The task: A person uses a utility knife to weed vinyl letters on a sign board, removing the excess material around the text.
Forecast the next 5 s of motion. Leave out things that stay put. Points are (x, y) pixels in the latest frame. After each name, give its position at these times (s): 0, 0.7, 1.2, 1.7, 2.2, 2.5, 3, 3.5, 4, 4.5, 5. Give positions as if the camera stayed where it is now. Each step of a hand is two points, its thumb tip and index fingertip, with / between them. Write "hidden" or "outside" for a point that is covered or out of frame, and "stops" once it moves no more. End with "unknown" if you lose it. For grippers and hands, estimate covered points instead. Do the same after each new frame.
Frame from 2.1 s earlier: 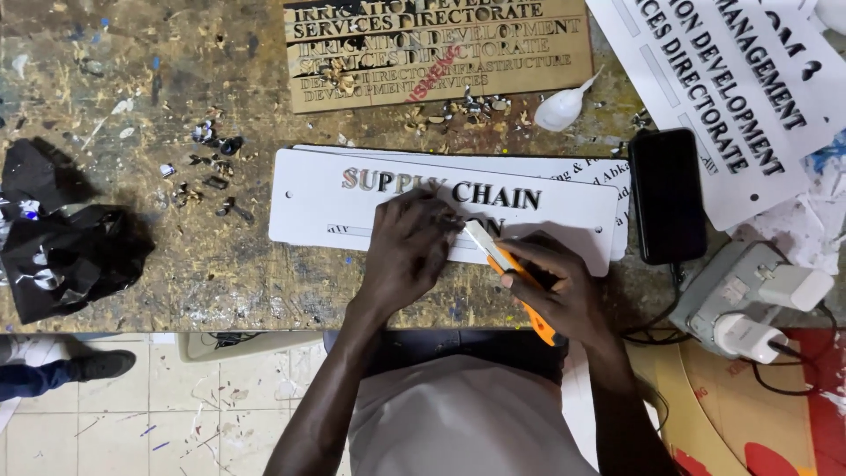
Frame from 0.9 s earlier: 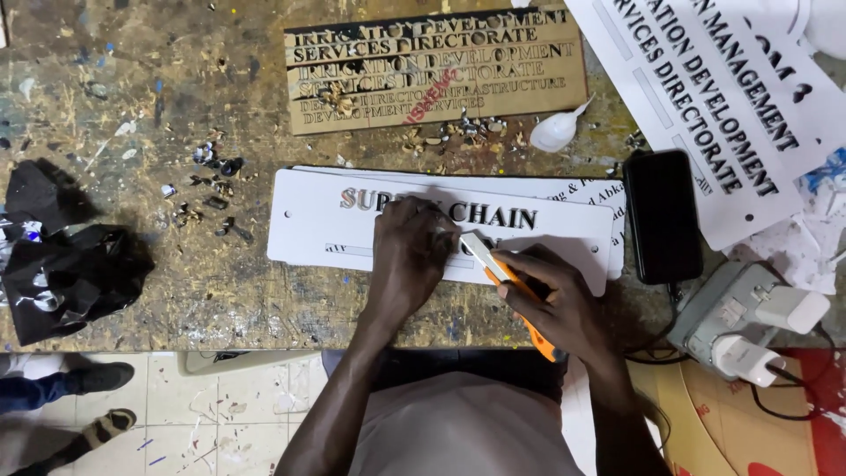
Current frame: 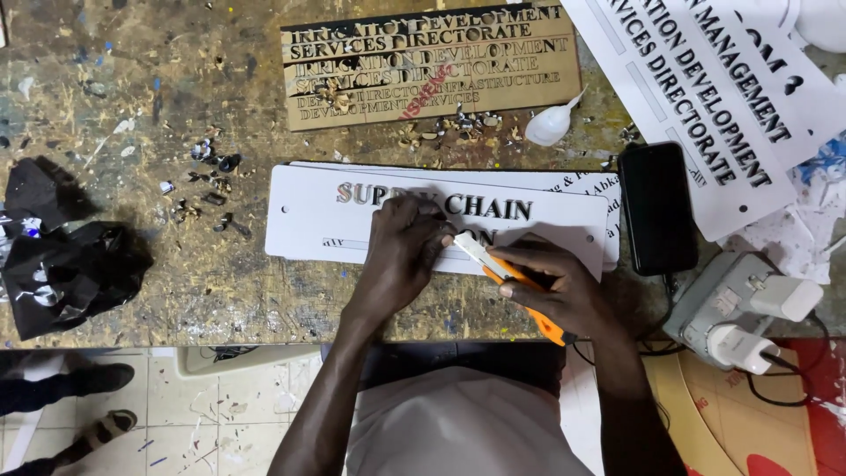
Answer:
orange utility knife: (514, 286) (515, 275) (500, 272) (490, 263) (490, 288) (502, 275) (520, 248) stops
left hand: (450, 237)/(453, 239) (422, 145)/(419, 147) (401, 156)/(407, 152) (409, 218)/(413, 210) (437, 240)/(440, 231) (438, 239)/(439, 224) (446, 243)/(441, 225) (451, 246)/(442, 226) (452, 242)/(443, 225) (452, 240)/(443, 226) (450, 243)/(444, 233)
right hand: (501, 288)/(488, 246) (505, 276)/(497, 234) (492, 272)/(490, 229) (477, 262)/(475, 219) (475, 275)/(472, 229) (479, 281)/(471, 234) (499, 262)/(472, 249) (502, 261)/(470, 248) (505, 262)/(471, 250) stops

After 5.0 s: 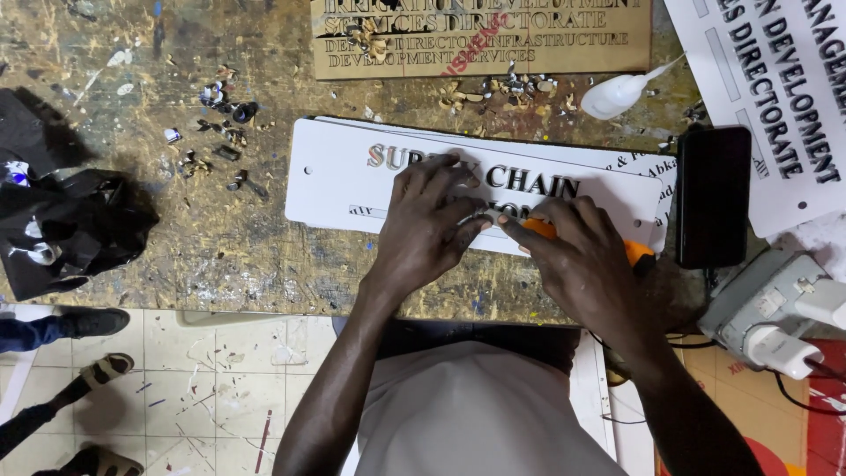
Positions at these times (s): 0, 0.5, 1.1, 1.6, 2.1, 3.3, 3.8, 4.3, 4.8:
orange utility knife: (564, 235) (563, 226) (560, 235) (540, 277) (518, 279) (505, 279) (504, 278) (504, 277) (514, 282)
left hand: (490, 222)/(483, 211) (483, 225)/(479, 207) (476, 214)/(482, 197) (460, 183)/(463, 180) (473, 219)/(471, 202) (470, 220)/(476, 205) (465, 217)/(469, 204) (463, 218)/(477, 203) (465, 227)/(477, 218)
right hand: (543, 252)/(507, 231) (544, 239)/(507, 224) (527, 245)/(503, 226) (525, 250)/(515, 214) (518, 249)/(513, 215) (497, 247)/(501, 212) (505, 249)/(508, 214) (500, 247)/(504, 211) (504, 257)/(506, 218)

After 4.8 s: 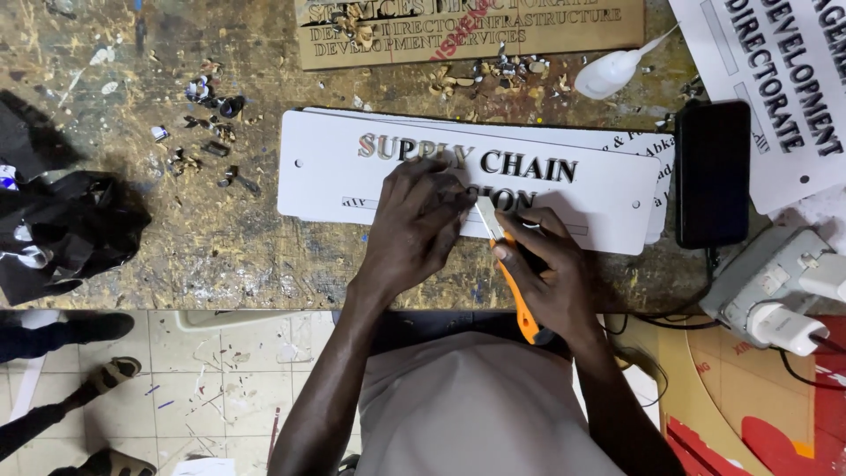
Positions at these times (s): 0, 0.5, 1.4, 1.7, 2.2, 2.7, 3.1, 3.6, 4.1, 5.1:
orange utility knife: (512, 270) (528, 261) (532, 261) (531, 261) (531, 262) (532, 260) (534, 262) (528, 262) (522, 262) (514, 239)
left hand: (461, 216)/(472, 206) (468, 209)/(472, 194) (452, 196)/(457, 195) (450, 190)/(459, 188) (451, 212)/(466, 207) (452, 196)/(456, 203) (462, 105)/(458, 109) (426, 110)/(437, 106) (458, 200)/(455, 194) (438, 121)/(439, 130)
right hand: (501, 245)/(502, 205) (523, 235)/(522, 196) (527, 235)/(525, 199) (527, 235)/(524, 199) (525, 237)/(523, 199) (526, 237)/(523, 201) (528, 236)/(524, 200) (517, 239)/(514, 198) (512, 236)/(510, 198) (489, 221)/(488, 167)

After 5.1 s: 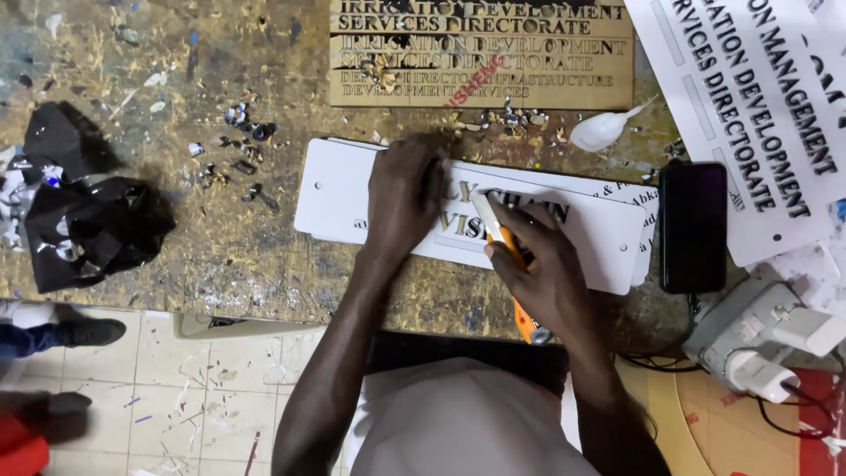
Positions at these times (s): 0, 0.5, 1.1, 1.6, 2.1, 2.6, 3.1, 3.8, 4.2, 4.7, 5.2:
orange utility knife: (509, 267) (501, 266) (493, 267) (493, 267) (484, 268) (481, 267) (489, 257) (516, 219) (512, 240) (516, 245) (504, 277)
left hand: (448, 157)/(449, 165) (454, 184)/(460, 180) (461, 218)/(460, 189) (459, 219)/(460, 189) (456, 221)/(459, 190) (457, 222)/(459, 205) (451, 215)/(462, 194) (458, 165)/(480, 143) (448, 150)/(454, 141) (445, 143)/(456, 140) (443, 204)/(452, 202)
right hand: (488, 249)/(490, 201) (480, 261)/(473, 224) (475, 261)/(468, 226) (474, 262)/(469, 227) (464, 267)/(463, 233) (463, 265)/(464, 235) (471, 252)/(468, 216) (494, 217)/(492, 175) (495, 241)/(486, 200) (492, 247)/(492, 205) (484, 281)/(475, 244)

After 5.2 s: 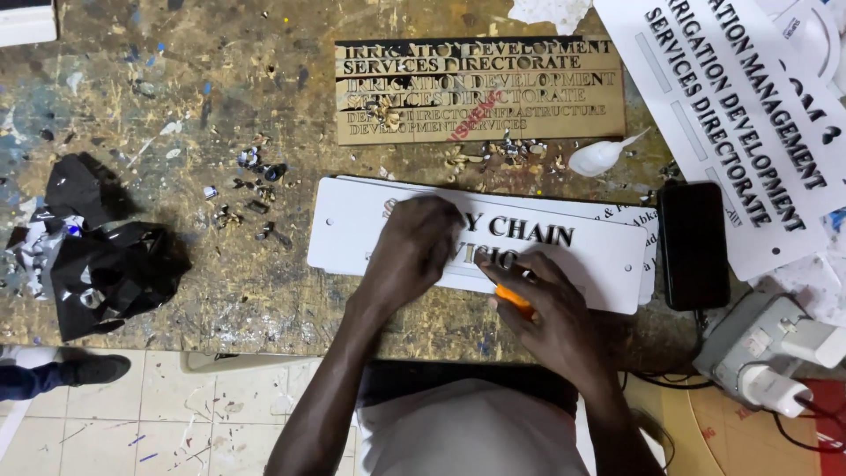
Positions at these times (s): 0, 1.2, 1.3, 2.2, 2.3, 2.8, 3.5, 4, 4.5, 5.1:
orange utility knife: (516, 301) (495, 312) (494, 313) (491, 313) (490, 311) (491, 316) (491, 313) (491, 313) (490, 315) (494, 319)
left hand: (453, 234)/(461, 232) (462, 280)/(470, 253) (462, 281)/(471, 254) (466, 275)/(472, 258) (463, 276)/(471, 259) (465, 279)/(473, 260) (468, 278)/(473, 255) (466, 277)/(473, 257) (464, 280)/(471, 253) (458, 282)/(474, 266)
right hand: (496, 306)/(485, 271) (481, 315)/(467, 284) (483, 316)/(468, 288) (476, 317)/(468, 278) (476, 317)/(467, 276) (478, 318)/(468, 282) stops

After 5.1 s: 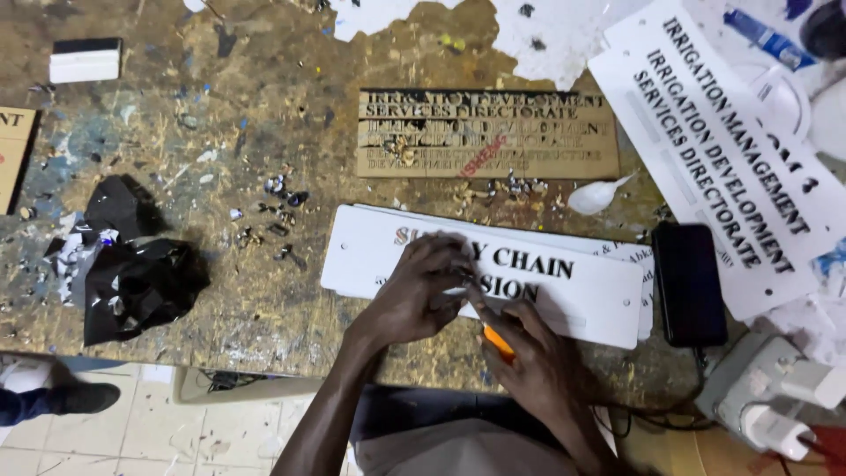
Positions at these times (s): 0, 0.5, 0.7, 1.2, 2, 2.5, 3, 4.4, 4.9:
orange utility knife: (498, 341) (516, 311) (518, 278) (527, 302) (512, 328) (493, 329) (494, 332) (491, 331) (504, 313)
left hand: (464, 302)/(480, 287) (459, 276)/(481, 257) (479, 237)/(492, 218) (449, 221)/(470, 202) (423, 257)/(432, 239) (436, 277)/(450, 263) (453, 296)/(458, 269) (457, 300)/(456, 287) (438, 287)/(463, 274)
right hand: (486, 343)/(477, 299) (501, 306)/(496, 270) (507, 272)/(497, 245) (507, 309)/(504, 267) (488, 330)/(483, 286) (478, 334)/(466, 295) (481, 339)/(467, 299) (481, 337)/(468, 307) (491, 313)/(480, 288)

